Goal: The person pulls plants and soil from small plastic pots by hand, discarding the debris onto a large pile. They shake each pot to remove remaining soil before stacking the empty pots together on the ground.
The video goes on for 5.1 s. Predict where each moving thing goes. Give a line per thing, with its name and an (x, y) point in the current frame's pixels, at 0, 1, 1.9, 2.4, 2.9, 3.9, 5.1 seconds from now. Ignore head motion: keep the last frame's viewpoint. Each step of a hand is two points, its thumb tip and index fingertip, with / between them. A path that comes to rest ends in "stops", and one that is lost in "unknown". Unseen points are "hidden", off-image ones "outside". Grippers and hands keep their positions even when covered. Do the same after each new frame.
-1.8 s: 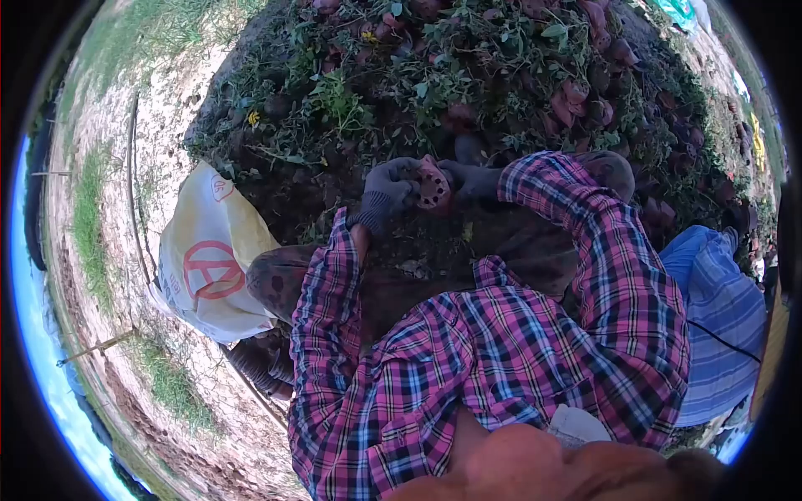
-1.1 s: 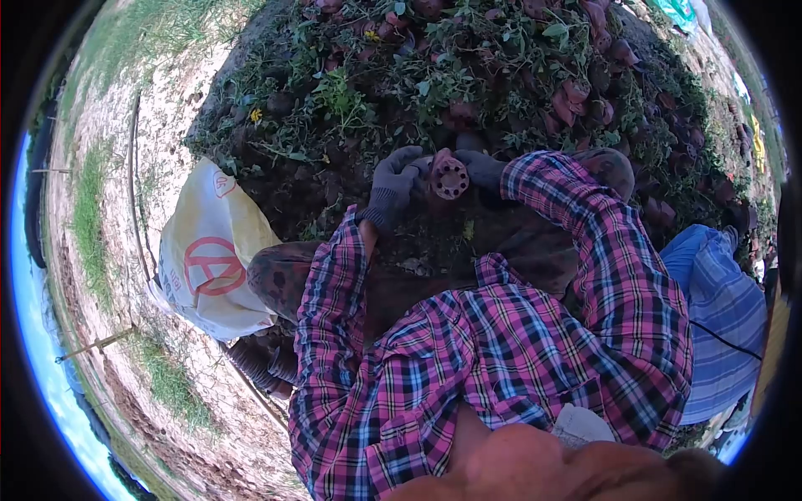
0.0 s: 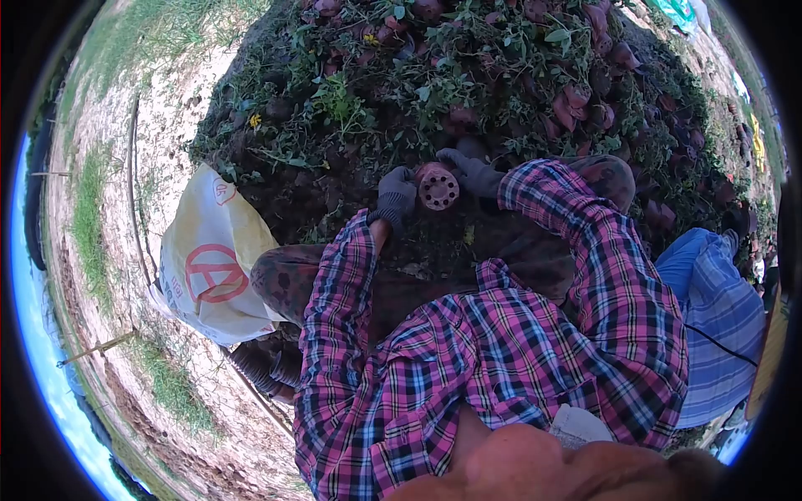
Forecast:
small red plastic pot: hidden hidden hidden (282, 62) (296, 49) (312, 168) (321, 143)
left hand: (411, 183)/(410, 178) (440, 201)/(451, 168) (337, 160)/(317, 129) (310, 192)/(295, 165) (304, 204)/(290, 180) (288, 161)/(295, 157) (322, 172)/(286, 122)
right hand: (451, 174)/(441, 154) (449, 175)/(438, 159) (399, 123)/(391, 118) (282, 72)/(285, 74) (304, 62)/(305, 58) (309, 134)/(312, 145) (340, 132)/(331, 140)

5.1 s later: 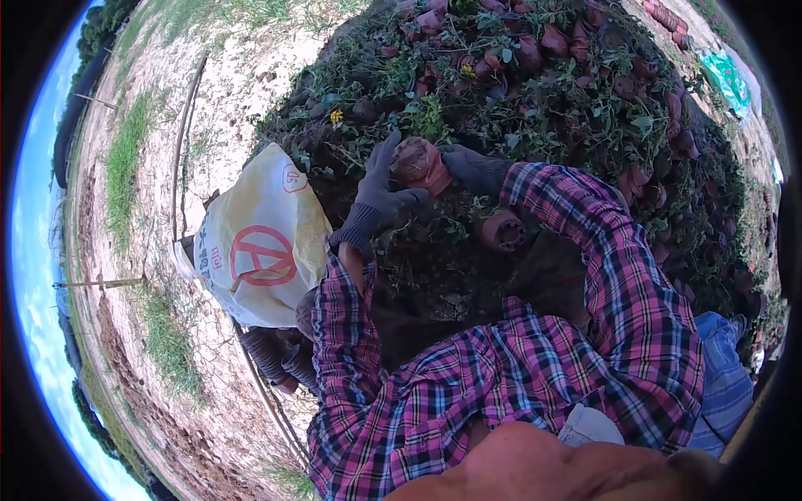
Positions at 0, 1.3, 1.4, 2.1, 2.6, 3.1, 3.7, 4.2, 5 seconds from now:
small red plastic pot: (420, 165) (417, 179) (418, 180) (388, 181) (458, 201) (511, 238) (506, 232) stops
bright green leafy plant: (427, 119) (427, 119) (427, 119) (427, 119) (427, 119) (427, 119) (427, 119) (425, 118) (281, 38)
left hand: (422, 195)/(396, 137) (417, 180)/(406, 157) (415, 176)/(408, 158) (379, 195)/(356, 169) (430, 201)/(434, 185) (506, 258)/(509, 216) (493, 241)/(502, 206) (366, 178)/(340, 155) (375, 194)/(360, 171)
right hand: (434, 158)/(423, 162) (431, 179)/(419, 169) (430, 180)/(423, 173) (416, 166)/(421, 165) (497, 200)/(472, 157) (520, 247)/(498, 211) (513, 224)/(499, 200) (430, 150)/(445, 134) (263, 53)/(277, 48)

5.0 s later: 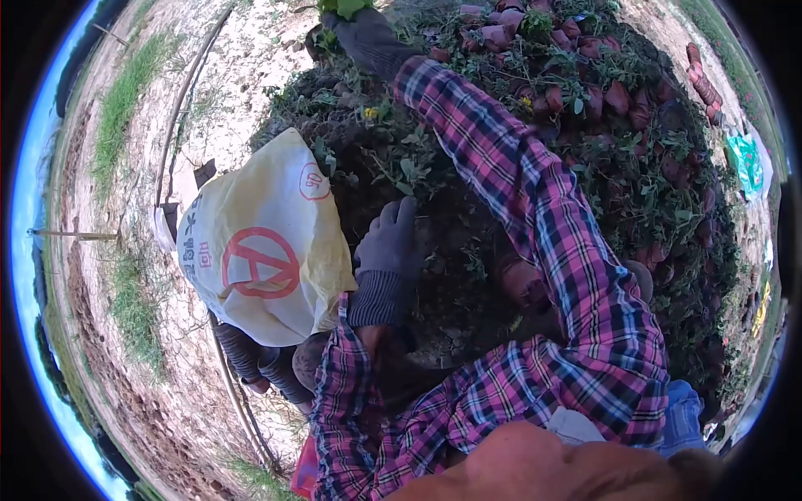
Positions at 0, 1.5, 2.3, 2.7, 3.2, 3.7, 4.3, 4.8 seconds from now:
small red plastic pot: hidden hidden (462, 123) (464, 200) (480, 201) (476, 194) (496, 206) (495, 212)
bright green leafy plant: (343, 8) (293, 87) stops
left hand: (422, 236)/(407, 202) (444, 241)/(433, 210) (457, 228)/(445, 201) (489, 231)/(466, 192) (496, 239)/(455, 182) (497, 226)/(457, 184) (519, 255)/(485, 185) (511, 246)/(484, 193)
right hand: (318, 19)/(335, 18) (468, 107)/(463, 102) (474, 111)/(473, 109) (503, 227)/(487, 214) (515, 187)/(485, 204) (501, 203)/(481, 207) (528, 202)/(495, 201) (523, 222)/(512, 201)

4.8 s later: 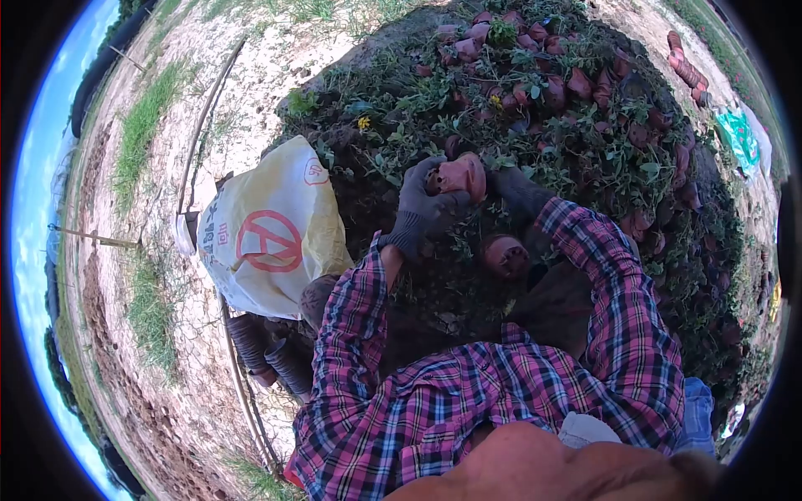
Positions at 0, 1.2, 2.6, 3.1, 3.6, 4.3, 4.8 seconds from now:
small red plastic pot: (459, 179) (524, 267) (505, 257) stops
small red plastic pot: hidden hidden (450, 141) (407, 160) (455, 172) (452, 160) (444, 174)
left hand: (465, 194)/(442, 159) (520, 276)/(529, 240) (409, 217)/(400, 193) (433, 170)/(426, 156) (462, 196)/(435, 160) (434, 158)/(433, 151) (443, 170)/(432, 156)
right hand: (484, 185)/(473, 169) (541, 266)/(521, 239) (451, 149)/(458, 152) (440, 159)/(433, 165) (451, 164)/(451, 170) (455, 155)/(445, 157) (460, 179)/(445, 184)

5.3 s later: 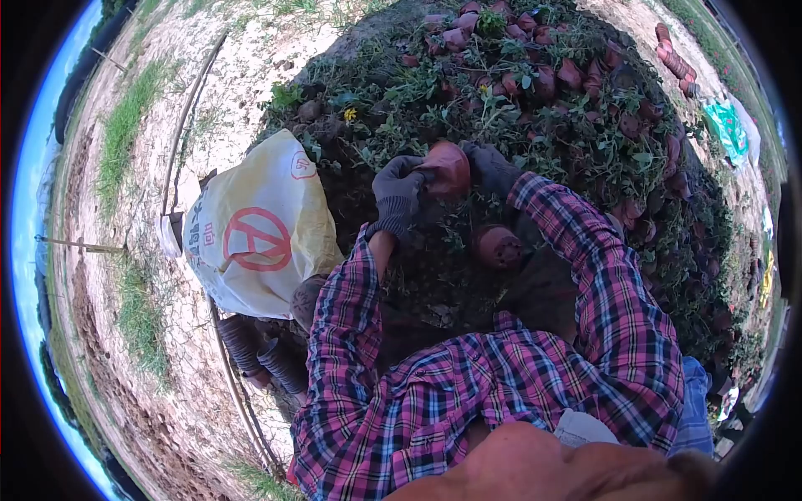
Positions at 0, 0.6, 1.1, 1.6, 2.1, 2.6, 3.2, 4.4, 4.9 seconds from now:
small red plastic pot: (445, 170) (387, 199) (503, 248) (509, 249) (499, 254) (498, 245) stops
wilted plant with soil root ball: hidden hidden hidden hidden hidden hidden hidden (393, 168) (446, 149)
left hand: (427, 171)/(422, 164) (377, 184)/(373, 174) (495, 226)/(493, 219) (507, 259)/(513, 207) (485, 276)/(491, 227) (490, 258)/(488, 216) (473, 212)/(460, 186) (409, 190)/(402, 180) (441, 200)/(441, 176)
right hand: (460, 147)/(457, 154) (454, 164)/(452, 166) (532, 250)/(507, 201) (514, 270)/(503, 225) (512, 268)/(495, 225) (509, 248)/(494, 220) (604, 155)/(606, 155) (450, 186)/(437, 168) (449, 178)/(432, 169)

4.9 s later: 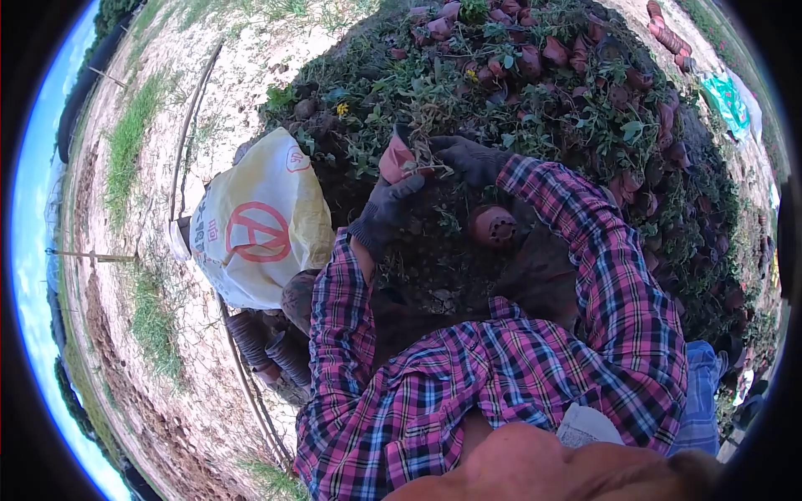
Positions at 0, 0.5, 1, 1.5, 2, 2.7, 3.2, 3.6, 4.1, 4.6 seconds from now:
small red plastic pot: (397, 160) (435, 159) (433, 154) (449, 154) (454, 163) (426, 164) (429, 192) (488, 216) (505, 228) (506, 225)
wilted plant with soil root ball: (424, 129) (439, 116) (435, 116) (440, 119) (443, 118) (464, 134) (364, 95) hidden hidden hidden
left hand: (420, 176)/(420, 155) (446, 184)/(415, 140) (440, 178)/(413, 143) (435, 177)/(426, 146) (420, 175)/(422, 165) (404, 188)/(402, 188) (416, 213)/(414, 205) (459, 217)/(457, 220) (496, 243)/(495, 204) (484, 217)/(471, 181)
right hand: (430, 157)/(414, 150) (439, 148)/(428, 146) (426, 173)/(416, 165) (431, 178)/(418, 169) (450, 171)/(442, 159) (469, 134)/(473, 133) (404, 88)/(396, 90) (515, 218)/(487, 175) (492, 244)/(487, 205) (522, 164)/(511, 150)

